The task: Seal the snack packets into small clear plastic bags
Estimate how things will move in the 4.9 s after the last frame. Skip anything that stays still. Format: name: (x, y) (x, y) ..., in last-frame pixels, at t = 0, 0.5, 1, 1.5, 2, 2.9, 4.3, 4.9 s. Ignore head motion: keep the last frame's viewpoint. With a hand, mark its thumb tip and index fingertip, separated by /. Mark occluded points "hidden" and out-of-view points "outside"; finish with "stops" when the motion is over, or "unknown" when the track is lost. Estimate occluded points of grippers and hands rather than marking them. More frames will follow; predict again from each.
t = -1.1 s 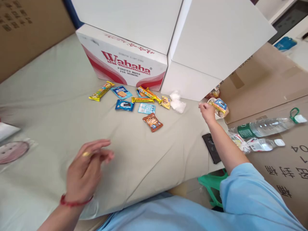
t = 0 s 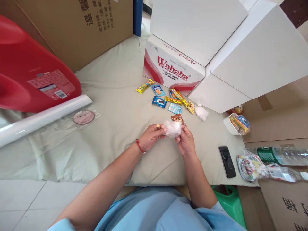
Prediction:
clear plastic wrap sheet: (172, 128) (171, 131) (167, 136) (175, 137) (178, 134) (175, 138) (165, 148) (163, 144)
left hand: (166, 127)/(165, 129) (160, 119)/(157, 123) (164, 121)/(160, 126) (154, 112)/(152, 120) (162, 121)/(160, 124) (160, 120)/(157, 125) (152, 142)/(155, 131) (146, 139)/(146, 128)
right hand: (178, 128)/(179, 129) (192, 134)/(190, 135) (172, 134)/(171, 130) (198, 134)/(200, 137) (199, 133)/(200, 135) (200, 132)/(200, 134) (178, 149)/(174, 141) (189, 128)/(185, 128)

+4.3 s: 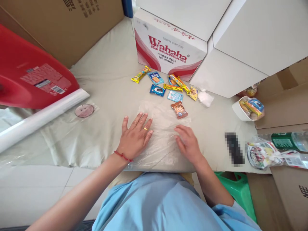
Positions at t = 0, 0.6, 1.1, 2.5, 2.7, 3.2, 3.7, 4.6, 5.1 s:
clear plastic wrap sheet: (161, 136) (161, 133) (155, 140) (155, 140) (155, 140) (155, 140) (155, 140) (155, 140) (155, 136)
pair of yellow snack bars: (177, 85) (177, 85) (173, 83) (157, 129) (158, 128) (153, 131) (154, 130) (167, 133) (167, 133)
left hand: (150, 131)/(153, 120) (145, 129)/(146, 118) (145, 129)/(146, 117) (146, 128)/(147, 117) (145, 129)/(147, 117) (145, 129)/(146, 117) (145, 129)/(147, 117) (143, 128)/(145, 117) (119, 141)/(138, 133)
right hand: (177, 137)/(173, 130) (190, 115)/(186, 115) (177, 83)/(182, 79) (164, 133)/(161, 126) (164, 128)/(162, 120) (159, 138)/(155, 127) (159, 136)/(155, 125) (165, 173)/(166, 148) (178, 152)/(173, 150)

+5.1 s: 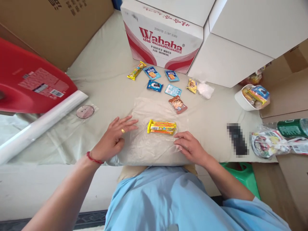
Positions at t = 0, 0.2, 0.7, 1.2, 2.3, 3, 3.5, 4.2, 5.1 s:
clear plastic wrap sheet: (155, 132) (156, 126) (157, 123) (159, 122) (162, 120) (164, 120) (163, 120) (163, 120) (160, 125)
brown snack packet: (178, 105) (178, 105) (178, 105) (178, 105) (176, 105) (178, 106) (188, 92) (187, 94) (187, 94)
left hand: (120, 139)/(138, 130) (122, 150)/(139, 136) (132, 122)/(135, 127) (159, 140)/(167, 129) (162, 130)/(166, 120) (163, 130)/(167, 121) (162, 130)/(166, 118) (159, 127)/(161, 124) unknown
right hand: (178, 146)/(173, 144) (177, 132)/(175, 133) (179, 120)/(180, 123) (181, 115)/(180, 116) (176, 99)/(177, 100) (176, 100)/(178, 101) (173, 99)/(173, 96) (165, 106)/(167, 103) (162, 136)/(157, 135)

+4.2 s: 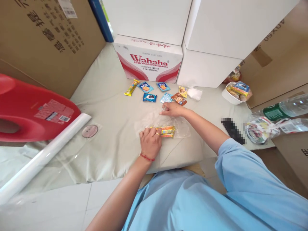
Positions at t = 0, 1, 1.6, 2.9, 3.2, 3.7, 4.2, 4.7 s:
clear plastic wrap sheet: (163, 126) (161, 131) (158, 133) (155, 131) (157, 131) (156, 123) (159, 134) (203, 112)
pair of yellow snack bars: (166, 132) (164, 130) (163, 130) (155, 130) (157, 130) (156, 123) (161, 133) (205, 111)
right hand: (162, 113)/(163, 110) (164, 140)/(159, 141) (164, 139)/(157, 136) (160, 129)/(157, 130) (160, 139)/(156, 129) (161, 126)/(158, 123) (166, 132)/(161, 131) (206, 112)/(204, 109)

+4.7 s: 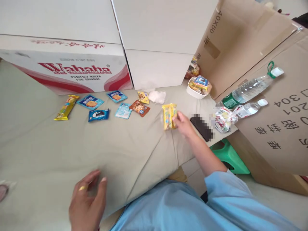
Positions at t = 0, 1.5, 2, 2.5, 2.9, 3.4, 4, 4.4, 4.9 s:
clear plastic wrap sheet: (169, 116) (173, 91) stops
pair of yellow snack bars: (169, 116) (173, 91) stops
clear plastic wrap sheet: (157, 97) (160, 120) (148, 143) (141, 139) (132, 142) (132, 145) (103, 147) (114, 145) (102, 144)
left hand: (105, 177)/(101, 173) (98, 180)/(102, 178) (133, 140)/(140, 141) (136, 142)/(139, 147) (106, 142)/(114, 148) (100, 152)/(108, 146) (55, 158)/(75, 150) (71, 166)/(86, 154) (56, 163)/(75, 153)
right hand: (171, 117)/(169, 114) (165, 110)/(168, 112) (148, 130)/(151, 133) (146, 132)/(147, 133) (148, 131)/(151, 132) (145, 126)/(146, 125) (118, 125)/(122, 126) (118, 128)/(116, 120) (112, 123)/(113, 124)

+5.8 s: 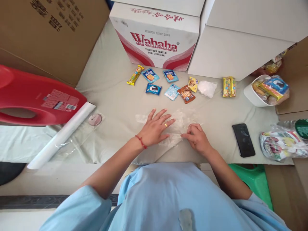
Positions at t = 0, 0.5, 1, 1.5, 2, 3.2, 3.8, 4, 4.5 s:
clear plastic wrap sheet: (170, 127) (166, 123) (167, 124) (171, 126) (168, 122) (164, 117) stops
left hand: (169, 132)/(171, 124) (142, 110)/(143, 114) (146, 118)/(140, 111) (155, 117)/(146, 106) (147, 115)/(138, 103) (146, 114)/(147, 115) (143, 125)/(139, 120) (141, 125)/(141, 114) (146, 120)/(149, 126)
right hand: (187, 135)/(180, 137) (192, 130)/(186, 134) (195, 128)/(187, 131) (196, 134)/(188, 135) (202, 124)/(196, 120) (172, 121)/(169, 115) stops

